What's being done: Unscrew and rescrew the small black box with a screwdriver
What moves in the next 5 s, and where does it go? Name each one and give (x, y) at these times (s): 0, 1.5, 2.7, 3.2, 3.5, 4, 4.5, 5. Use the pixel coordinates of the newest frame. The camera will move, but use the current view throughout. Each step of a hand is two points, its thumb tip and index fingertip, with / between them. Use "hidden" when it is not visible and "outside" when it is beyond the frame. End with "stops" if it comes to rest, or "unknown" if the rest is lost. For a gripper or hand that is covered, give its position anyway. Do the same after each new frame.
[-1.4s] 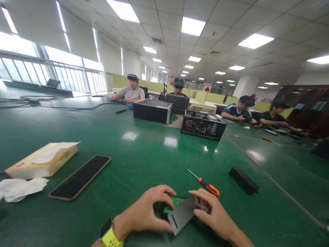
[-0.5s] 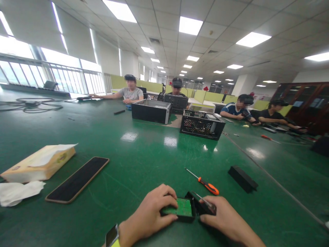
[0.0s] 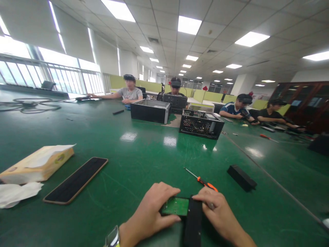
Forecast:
small black box: (176, 207) (180, 210) (182, 210) (224, 170) (219, 173) stops
small black box: (242, 178) (242, 178) (242, 178) (242, 178) (240, 175) (245, 166) (177, 211) (177, 209)
flat black box lid: (193, 223) (181, 204) (181, 205) (225, 167) (220, 170) stops
orange and black screwdriver: (204, 183) (204, 183) (204, 183) (204, 183) (204, 183) (204, 183) (204, 183) (213, 176)
left hand: (180, 221)/(182, 194) (183, 225)/(180, 195) (173, 218)/(175, 197) (167, 193)/(167, 184) (166, 195)/(167, 186) (168, 198)/(169, 184) (178, 221)/(175, 202) (177, 215)/(176, 201)
right hand: (199, 201)/(192, 205) (187, 217)/(185, 200) (185, 223)/(185, 201) (224, 175)/(228, 173) (232, 173)/(242, 169) (243, 171)/(249, 171) (203, 193)/(202, 179) (225, 178)/(219, 176)

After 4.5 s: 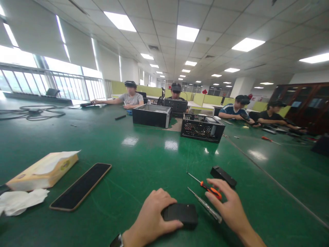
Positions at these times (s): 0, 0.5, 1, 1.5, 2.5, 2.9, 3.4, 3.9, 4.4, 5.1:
orange and black screwdriver: (207, 188) (216, 180) (218, 194) (219, 193) (216, 194) (203, 186) (205, 188) (205, 190) (202, 189) (198, 192)
left hand: (183, 227)/(178, 207) (181, 220)/(180, 206) (183, 223)/(180, 205) (185, 226)/(180, 205) (187, 227)/(179, 206) (186, 230)/(180, 207) (187, 229)/(179, 207) (187, 229)/(179, 208) (187, 233)/(179, 208) (186, 232)/(179, 207)
right hand: (206, 197)/(205, 183) (228, 182)/(222, 180) (230, 185)/(225, 183) (232, 186)/(227, 184) (229, 185)/(223, 184) (209, 181)/(212, 183) (205, 177)/(217, 186) (204, 183)/(212, 188) (206, 170)/(212, 182) (199, 174)/(206, 185)

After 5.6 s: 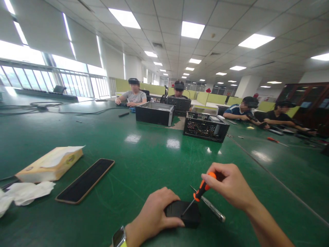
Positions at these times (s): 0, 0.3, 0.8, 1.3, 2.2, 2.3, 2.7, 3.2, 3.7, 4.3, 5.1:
orange and black screwdriver: (200, 191) (200, 198) (202, 201) (202, 200) (211, 188) stops
clear tester screwdriver: (210, 205) (210, 205) (210, 205) (210, 205) (215, 209) (214, 234) (208, 215) (207, 215) (205, 216) (201, 219) (203, 214)
left hand: (189, 230)/(182, 205) (189, 230)/(182, 205) (189, 230)/(181, 206) (189, 230)/(181, 205) (189, 221)/(183, 204) (188, 221)/(183, 205) (187, 221)/(183, 205) (186, 221)/(181, 206) (184, 216)/(181, 204) (183, 215)/(182, 203) (182, 215)/(181, 198)
right hand: (202, 176)/(208, 185) (202, 191)/(199, 180) (202, 194)/(200, 182) (203, 196)/(201, 190) (219, 218)/(217, 222) (222, 229)/(220, 232) (216, 218)/(216, 223) (214, 221)/(216, 224) (209, 219)/(214, 228) (199, 227)/(208, 235) (202, 218)/(208, 229)

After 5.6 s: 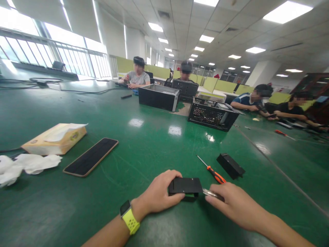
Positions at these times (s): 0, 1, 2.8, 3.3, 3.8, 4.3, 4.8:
small black box: (230, 166) (230, 166) (230, 166) (230, 166) (230, 166) (204, 178) (184, 192)
small black box: (185, 189) (191, 192) (275, 177) (272, 179) (285, 186) stops
flat black box lid: (232, 163) (232, 163) (232, 163) (232, 163) (232, 163) (204, 175) (184, 189)
orange and black screwdriver: (213, 173) (213, 173) (213, 173) (213, 173) (213, 173) (213, 173) (222, 167)
clear tester screwdriver: (210, 193) hidden (221, 203) stops
left hand: (181, 196)/(183, 182) (171, 177)/(179, 167) (170, 166)/(171, 167) (172, 168)/(172, 168) (173, 168)/(173, 168) (187, 195)/(184, 169) (185, 199)/(186, 184)
right hand: (204, 197)/(212, 207) (201, 198)/(199, 188) (255, 173)/(262, 176) (258, 174)/(264, 175) (252, 173)/(267, 170) (210, 187)/(209, 172) (225, 171)/(223, 169)

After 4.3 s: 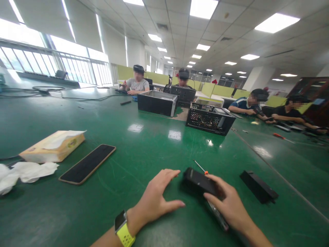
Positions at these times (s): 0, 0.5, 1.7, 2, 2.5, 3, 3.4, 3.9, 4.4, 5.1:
small black box: (200, 184) (180, 198) (184, 201) (183, 200) (182, 200) stops
flat black box lid: (201, 180) (180, 195) (184, 197) (183, 197) (182, 197) (181, 196) stops
orange and black screwdriver: (204, 170) (218, 172) (220, 185) (205, 176) (204, 169) (206, 175) (206, 177) (202, 179) (195, 180) (193, 186)
left hand: (182, 202)/(180, 175) (181, 206)/(182, 191) (182, 207)/(188, 191) (181, 208)/(187, 191) (181, 208)/(183, 190) (179, 207)/(182, 190) (179, 208)/(181, 189) (177, 208)/(181, 192) stops
right hand: (207, 193)/(206, 178) (221, 176)/(219, 173) (227, 179)/(224, 179) (204, 169)/(210, 175) (199, 162)/(199, 155) (204, 168)/(201, 163) (200, 168)/(198, 158) (198, 164)/(205, 173) (193, 171)/(195, 172) (196, 187)/(187, 176)

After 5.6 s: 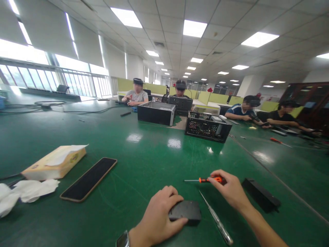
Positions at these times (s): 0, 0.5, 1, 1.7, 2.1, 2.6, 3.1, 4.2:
flat black box lid: (185, 210) (186, 209) (185, 207) (185, 208) (183, 199) (180, 199) (181, 213) (183, 208)
orange and black screwdriver: (207, 180) (204, 190) stops
clear tester screwdriver: (216, 220) (213, 212) (213, 218) (207, 207) (195, 211) (212, 205) hidden hidden
left hand: (184, 222)/(186, 204) (184, 219)/(185, 204) (185, 218)/(185, 203) (185, 219)/(185, 204) (183, 214)/(182, 200) (178, 202)/(187, 196) (170, 218)/(184, 210) (175, 221)/(184, 202)
right hand: (209, 178)/(210, 179) (212, 215)/(217, 215) (218, 223)/(219, 228) (213, 198)/(211, 198) (202, 219)/(200, 221) (218, 211)/(219, 216) (194, 221)/(191, 196) (186, 225)/(184, 202)

